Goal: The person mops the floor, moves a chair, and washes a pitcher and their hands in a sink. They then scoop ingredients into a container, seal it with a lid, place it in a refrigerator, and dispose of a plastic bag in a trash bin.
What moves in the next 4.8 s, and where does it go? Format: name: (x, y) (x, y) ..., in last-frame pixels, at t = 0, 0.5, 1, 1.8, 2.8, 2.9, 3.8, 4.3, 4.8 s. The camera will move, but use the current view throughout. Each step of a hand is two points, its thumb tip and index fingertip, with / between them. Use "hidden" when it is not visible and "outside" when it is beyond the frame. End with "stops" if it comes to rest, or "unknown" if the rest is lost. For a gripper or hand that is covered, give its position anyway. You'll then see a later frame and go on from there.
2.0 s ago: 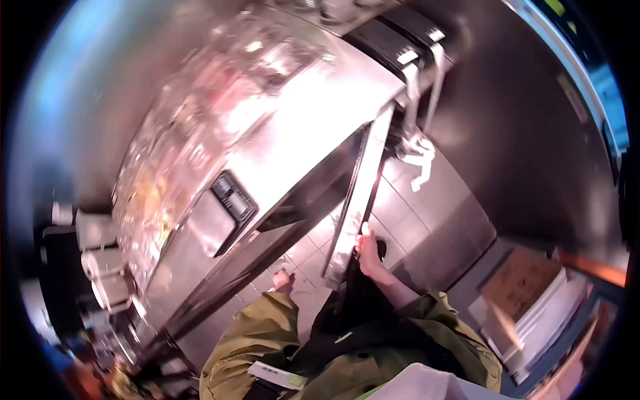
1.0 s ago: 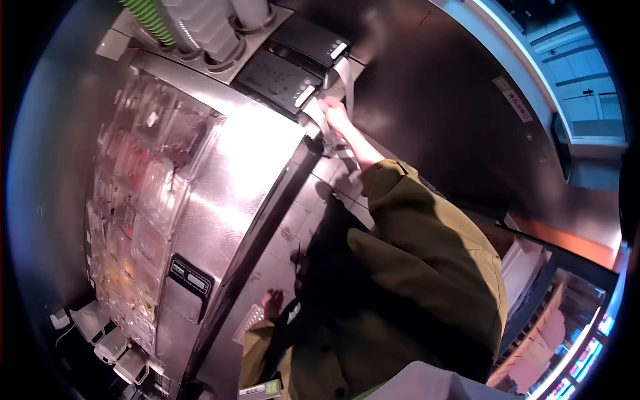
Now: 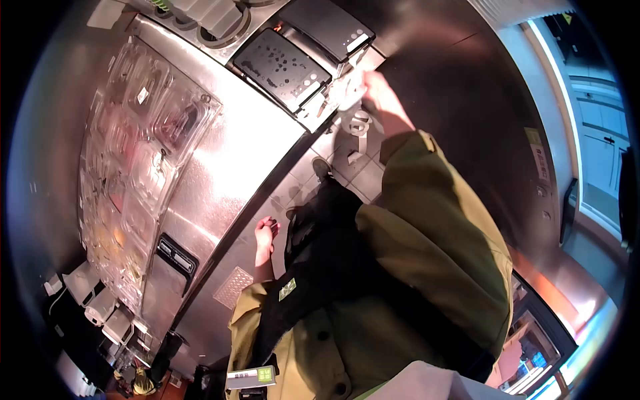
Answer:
bunch of long white paper strips: (350, 98) (349, 173) (247, 298) (290, 391) (228, 399) (228, 398) outside outside outside
left hand: (270, 220)/(271, 216) (342, 165)/(345, 154) (149, 352)/(160, 358) (284, 392)/(279, 385) outside outside outside/(210, 399) outside (193, 399)/(192, 397)
right hand: (362, 69)/(354, 73) (340, 155)/(337, 107) (325, 244)/(317, 231) (269, 396)/(270, 394) (219, 382)/(220, 379) (213, 373)/(213, 370) (205, 390)/(207, 390) (195, 392)/(197, 392) (193, 399)/outside

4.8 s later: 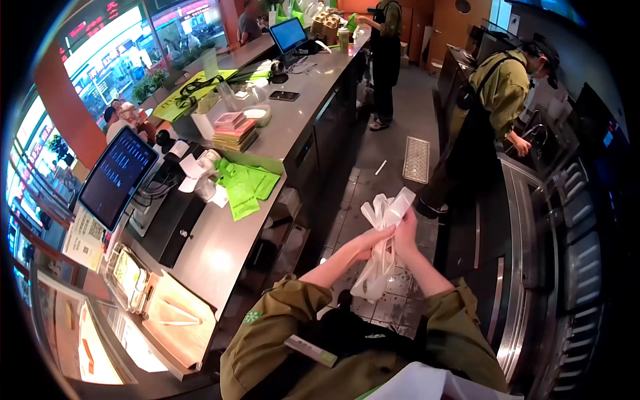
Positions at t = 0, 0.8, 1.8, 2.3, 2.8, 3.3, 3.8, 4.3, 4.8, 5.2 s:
bunch of long white paper strips: (383, 238) (440, 181) (465, 170) (474, 180) (473, 208) (465, 202) (440, 136) (424, 89) (473, 172) (483, 246)
left hand: (393, 227)/(399, 231) (441, 169)/(441, 172) (466, 172)/(466, 172) (481, 178)/(480, 182) (478, 201)/(477, 209) (471, 193)/(471, 201) (442, 127)/(444, 134) (426, 83)/(429, 88) (471, 176)/(472, 183) (487, 246)/(482, 252)
right hand: (392, 213)/(393, 205) (455, 196)/(445, 197) (475, 182)/(469, 180) (470, 191)/(476, 198) (460, 350)/(462, 347) outside (496, 238)/(496, 243) (457, 95)/(455, 98) (477, 164)/(480, 169) (474, 248)/(474, 249)

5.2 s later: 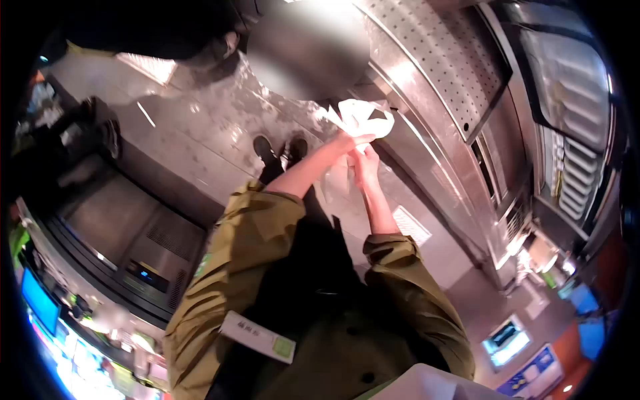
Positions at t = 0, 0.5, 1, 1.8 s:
bunch of long white paper strips: (360, 122) (370, 161) (379, 168) (281, 54)
stainless steel cabinet door: (385, 108) (385, 108) (322, 66) (214, 106)
left hand: (371, 136)/(367, 131) (332, 108)/(334, 107) (327, 71)/(337, 72) (202, 113)/(202, 116)
right hand: (351, 145)/(352, 140) (367, 164)/(366, 160) (371, 179)/(372, 174) (279, 49)/(281, 44)

